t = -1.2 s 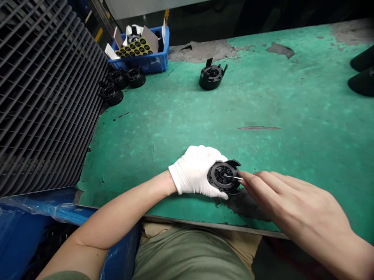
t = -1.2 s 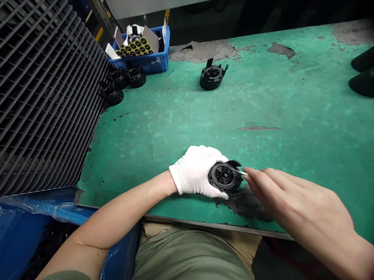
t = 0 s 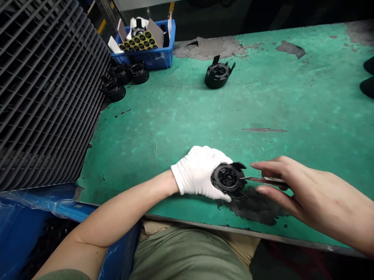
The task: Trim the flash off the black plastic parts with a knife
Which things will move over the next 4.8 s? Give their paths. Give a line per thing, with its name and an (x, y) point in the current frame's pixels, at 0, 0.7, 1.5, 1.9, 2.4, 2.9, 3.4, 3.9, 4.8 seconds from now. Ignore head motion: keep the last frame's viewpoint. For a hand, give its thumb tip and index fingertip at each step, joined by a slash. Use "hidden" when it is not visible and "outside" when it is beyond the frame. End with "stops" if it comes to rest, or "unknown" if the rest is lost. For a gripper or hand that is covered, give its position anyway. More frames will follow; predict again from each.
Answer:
slim metal trimming knife: (260, 180) (242, 183) (243, 178) (243, 176) (242, 182) (237, 181) (235, 181) (236, 180) (247, 175)
right hand: (260, 185)/(250, 171) (274, 185)/(245, 185) (281, 181)/(241, 177) (282, 184)/(243, 178) (269, 186)/(243, 182) (258, 184)/(239, 180) (253, 183)/(236, 180) (242, 176)/(242, 179) (261, 182)/(247, 174)

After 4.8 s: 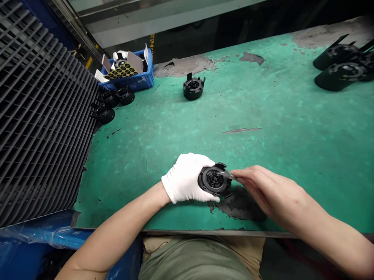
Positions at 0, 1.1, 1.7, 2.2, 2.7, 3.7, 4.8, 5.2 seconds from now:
round black plastic part: (214, 180) (213, 181) (215, 180) (213, 180) (217, 186) (224, 191) stops
slim metal trimming knife: (229, 175) hidden (235, 176) (230, 172) (248, 178) (241, 181) stops
left hand: (226, 205)/(214, 171) (228, 207)/(214, 175) (227, 212)/(214, 167) (225, 210)/(215, 169) (219, 203)/(210, 156) (242, 226)/(229, 186) (241, 226)/(227, 185) (244, 229)/(230, 185)

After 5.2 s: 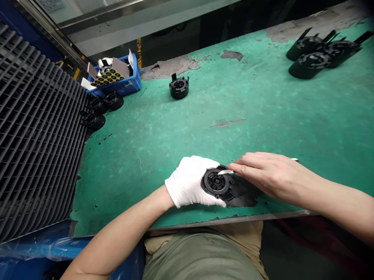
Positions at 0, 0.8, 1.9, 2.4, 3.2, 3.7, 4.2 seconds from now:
right hand: (243, 168)/(227, 171) (249, 171)/(231, 171) (258, 185)/(231, 171) (254, 185)/(229, 171) (260, 186)/(229, 173) (264, 185)/(231, 168) (257, 182)/(232, 172)

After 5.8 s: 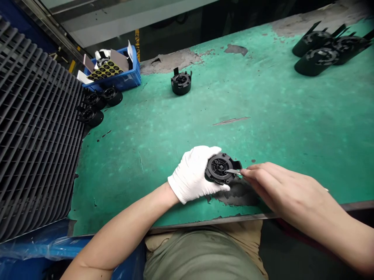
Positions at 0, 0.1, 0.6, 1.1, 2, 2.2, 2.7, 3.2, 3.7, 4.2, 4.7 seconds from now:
round black plastic part: (221, 169) (221, 169) (221, 170) (220, 172) (218, 175) stops
slim metal trimming knife: hidden (237, 172) (238, 173) (236, 178) (235, 181) (241, 179) (239, 179) (237, 178) (235, 178) stops
left hand: (231, 193)/(217, 151) (231, 194)/(218, 152) (234, 198)/(218, 154) (236, 203)/(217, 162) (235, 209)/(212, 159) (235, 206)/(212, 160) (233, 207)/(212, 159) (234, 206)/(214, 160) (235, 205)/(219, 163) (233, 202)/(217, 161) (234, 203)/(221, 167)

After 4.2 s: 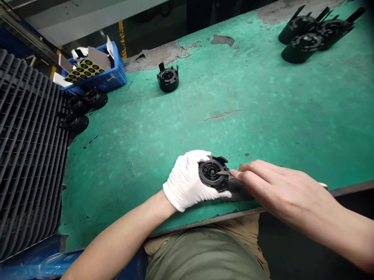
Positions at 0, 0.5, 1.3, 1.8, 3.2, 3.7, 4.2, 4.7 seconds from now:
round black plastic part: (213, 173) (214, 174) (214, 174) (215, 174) (221, 185) stops
slim metal trimming knife: (228, 173) (229, 174) (227, 172) (228, 174) (229, 183) (228, 184) (227, 185) (228, 187)
left hand: (230, 198)/(211, 158) (230, 199)/(215, 164) (228, 198)/(212, 160) (228, 195)/(214, 160) (205, 199)/(230, 159) (213, 203)/(231, 161) (230, 214)/(231, 161) (228, 212)/(231, 163)
right hand: (250, 176)/(239, 181) (256, 176)/(240, 182) (248, 170)/(238, 177) (245, 168)/(239, 178) (257, 175)/(233, 183) (257, 179)/(227, 187) (257, 180)/(232, 187) (252, 183)/(231, 190)

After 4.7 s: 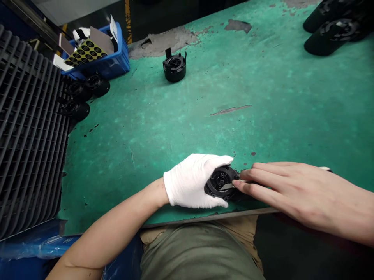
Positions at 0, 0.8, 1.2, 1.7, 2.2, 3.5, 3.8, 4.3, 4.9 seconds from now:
slim metal trimming knife: (230, 186) (248, 163) (246, 175) (236, 176) (234, 176) (237, 177) (236, 180) (238, 178) (237, 176)
left hand: (228, 211)/(235, 161) (221, 201)/(233, 151) (226, 233)/(233, 167) (226, 216)/(231, 168) (230, 214)/(229, 176) (225, 211)/(225, 181) (226, 211)/(229, 179) (224, 207)/(233, 171) (225, 207)/(232, 176)
right hand: (257, 183)/(233, 188) (268, 166)/(249, 165) (268, 176)/(253, 178) (256, 174)/(242, 176) (252, 171)/(245, 181) (258, 181)/(247, 185) (255, 180)/(243, 184) (259, 183)/(244, 187) (252, 173)/(249, 182)

